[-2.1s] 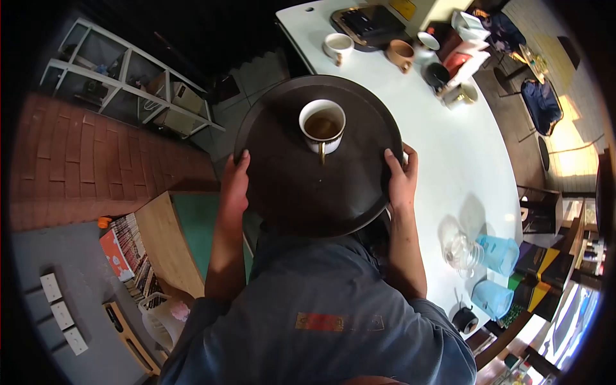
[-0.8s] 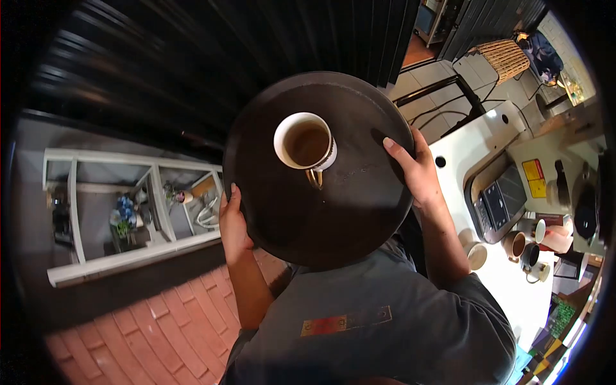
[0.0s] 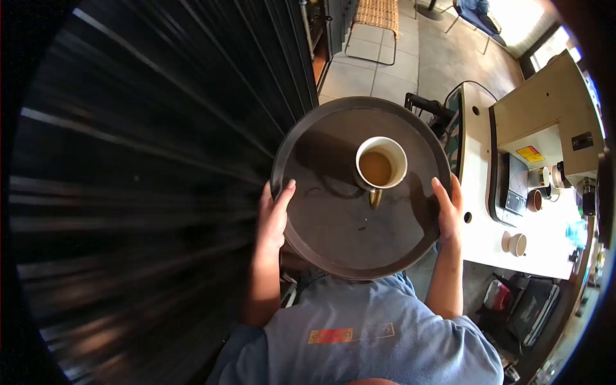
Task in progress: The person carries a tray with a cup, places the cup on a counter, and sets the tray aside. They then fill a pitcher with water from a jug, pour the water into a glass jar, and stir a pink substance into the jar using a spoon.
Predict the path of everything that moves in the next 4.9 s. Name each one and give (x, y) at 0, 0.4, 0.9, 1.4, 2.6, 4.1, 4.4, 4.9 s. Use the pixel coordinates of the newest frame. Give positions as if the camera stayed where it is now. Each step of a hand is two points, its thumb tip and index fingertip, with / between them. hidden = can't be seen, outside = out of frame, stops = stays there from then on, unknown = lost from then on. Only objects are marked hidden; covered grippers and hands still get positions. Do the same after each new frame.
round dark serving tray: (362, 188) (391, 118) (432, 67) (440, 34) (477, 24) (555, 84) (563, 94) (578, 115)
white mug with gold handle: (380, 166) (408, 101) (437, 55) (452, 33) (484, 25) (573, 100) (582, 118) (593, 142)
left hand: (292, 181)/(290, 175) (334, 84)/(332, 87) (387, 25)/(385, 30) (414, 3)/(405, 8) (457, 2)/(460, 14) (553, 70)/(552, 75) (562, 83)/(560, 86) (578, 111)/(578, 112)
right hand: (435, 177)/(439, 167) (454, 136)/(462, 138) (477, 97)/(483, 102) (480, 64)/(481, 71) (502, 42)/(508, 50) (571, 100)/(567, 98) (581, 119)/(578, 118) (594, 145)/(591, 143)

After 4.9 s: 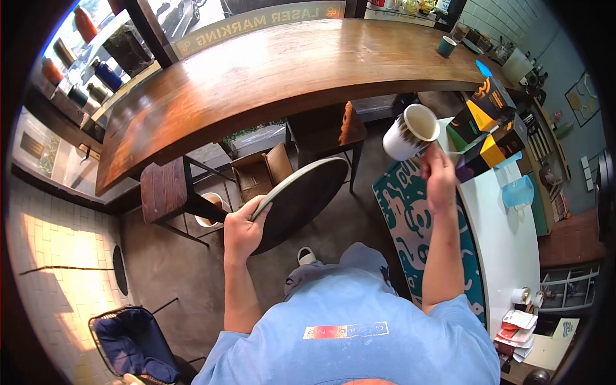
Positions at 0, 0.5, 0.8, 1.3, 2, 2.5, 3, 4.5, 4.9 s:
round dark serving tray: (296, 204) (315, 160) (342, 137) (354, 139) (336, 135) (241, 129) (225, 115) (241, 94) (241, 94)
white mug with gold handle: (411, 133) (396, 52) (384, 36) (366, 31) (361, 33) stops
teal cup with white inside: (447, 46) (447, 46) (447, 46) (447, 46) (447, 46) (447, 46) (447, 46) (447, 47) (450, 33)
left hand: (269, 202)/(266, 194) (280, 158)/(276, 153) (314, 136)/(309, 131) (329, 136)/(323, 131) (304, 142)/(298, 135) (172, 178)/(178, 172) (169, 127)/(168, 126) (341, 72)/(336, 69) (337, 71)/(333, 68)
right hand: (434, 142)/(420, 152) (409, 53)/(404, 61) (390, 34)/(387, 43) (371, 27)/(369, 36) (373, 36)/(384, 36) (313, 109)/(313, 90) (282, 85)/(288, 76) (437, 45)/(459, 52) (439, 31)/(453, 33)

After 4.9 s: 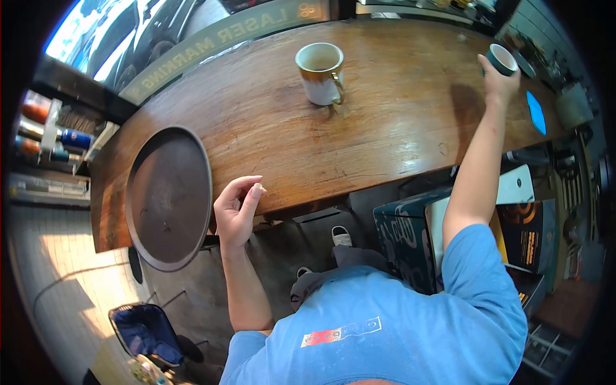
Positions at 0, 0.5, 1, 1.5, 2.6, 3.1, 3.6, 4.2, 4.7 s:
teal cup with white inside: (501, 61) (356, 132) (194, 343) (176, 316) (184, 251) (151, 302) (127, 307) (157, 171) (167, 145)
left hand: (258, 186)/(257, 175) (199, 290)/(199, 281) (195, 384)/(193, 378) (185, 373)/(186, 369) (161, 341)/(162, 339) (138, 329)/(140, 326) (124, 296)/(127, 293) (126, 259)/(124, 251) (154, 261)/(143, 247)
right hand: (482, 52)/(505, 57) (309, 176)/(322, 88) (203, 349)/(185, 330) (185, 322)/(174, 308) (180, 248)/(185, 247) (156, 307)/(153, 290) (128, 300)/(130, 291) (159, 178)/(170, 143) (168, 160)/(183, 120)

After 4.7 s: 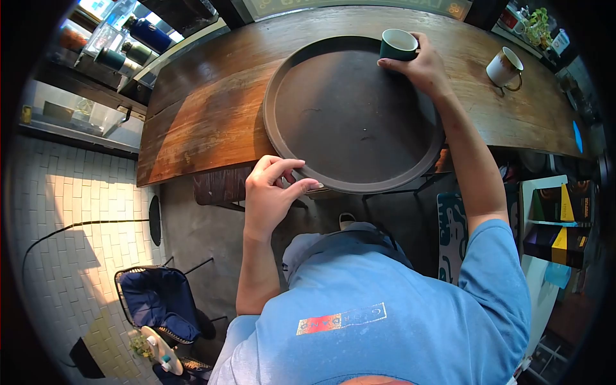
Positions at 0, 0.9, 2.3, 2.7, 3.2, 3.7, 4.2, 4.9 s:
teal cup with white inside: (166, 359) (166, 359) (166, 359) (166, 359) (166, 359) (166, 359) (163, 361) outside
left hand: (314, 182)/(301, 157) (212, 245)/(205, 239) outside outside outside outside outside outside
right hand: (382, 63)/(403, 38) (261, 166)/(258, 147) (156, 365)/(154, 362) (163, 374)/(162, 368) (170, 365)/(167, 356) (171, 360)/(161, 351) (165, 365)/(158, 359) outside/(197, 383)

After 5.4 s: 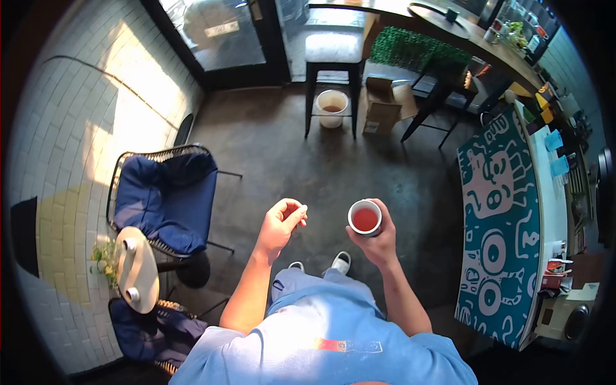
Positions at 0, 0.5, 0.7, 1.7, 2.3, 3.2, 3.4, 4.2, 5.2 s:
round dark serving tray: (438, 20) (438, 20) (438, 20) (438, 20) (438, 20) (438, 20) (438, 20) (438, 20) (457, 27)
teal cup with white inside: (365, 218) (398, 143) (384, 117) (334, 99) (355, 82) (444, 19) (432, 16) (430, 16) (446, 22)
left hand: (304, 206)/(303, 208) (332, 130)/(332, 134) (326, 107)/(325, 110) (314, 113)/(314, 115) (341, 114)/(341, 116) (406, 50)/(404, 52) (415, 36)/(414, 37) (408, 6)/(407, 7) (427, 7)/(426, 9)
right hand: (350, 226)/(367, 199) (385, 146)/(399, 128) (372, 119)/(383, 106) (327, 94)/(332, 101) (350, 84)/(353, 72) (444, 19)/(447, 13) (435, 17)/(436, 10) (478, 32)/(485, 37) (482, 44)/(483, 41)

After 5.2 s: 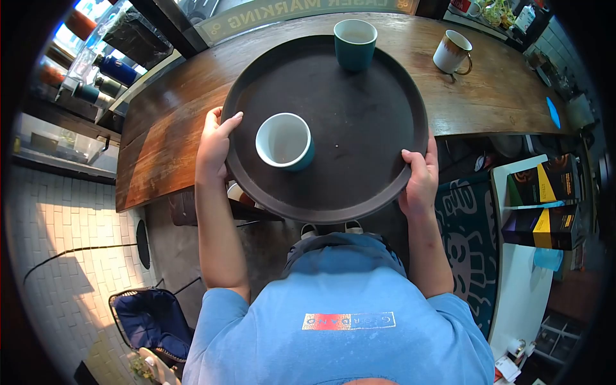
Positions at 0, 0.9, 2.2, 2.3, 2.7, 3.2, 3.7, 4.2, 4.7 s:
round dark serving tray: (325, 129) (385, 268) outside outside outside outside outside outside outside
teal cup with white inside: (355, 45) (458, 211) outside outside outside outside outside outside outside
teal cup with white inside: (285, 141) (351, 301) outside outside outside outside outside outside outside
left hand: (236, 109)/(241, 108) (322, 242)/(321, 223) outside outside outside outside outside outside outside
right hand: (409, 149)/(418, 117) (438, 313)/(459, 287) outside outside outside outside outside outside outside

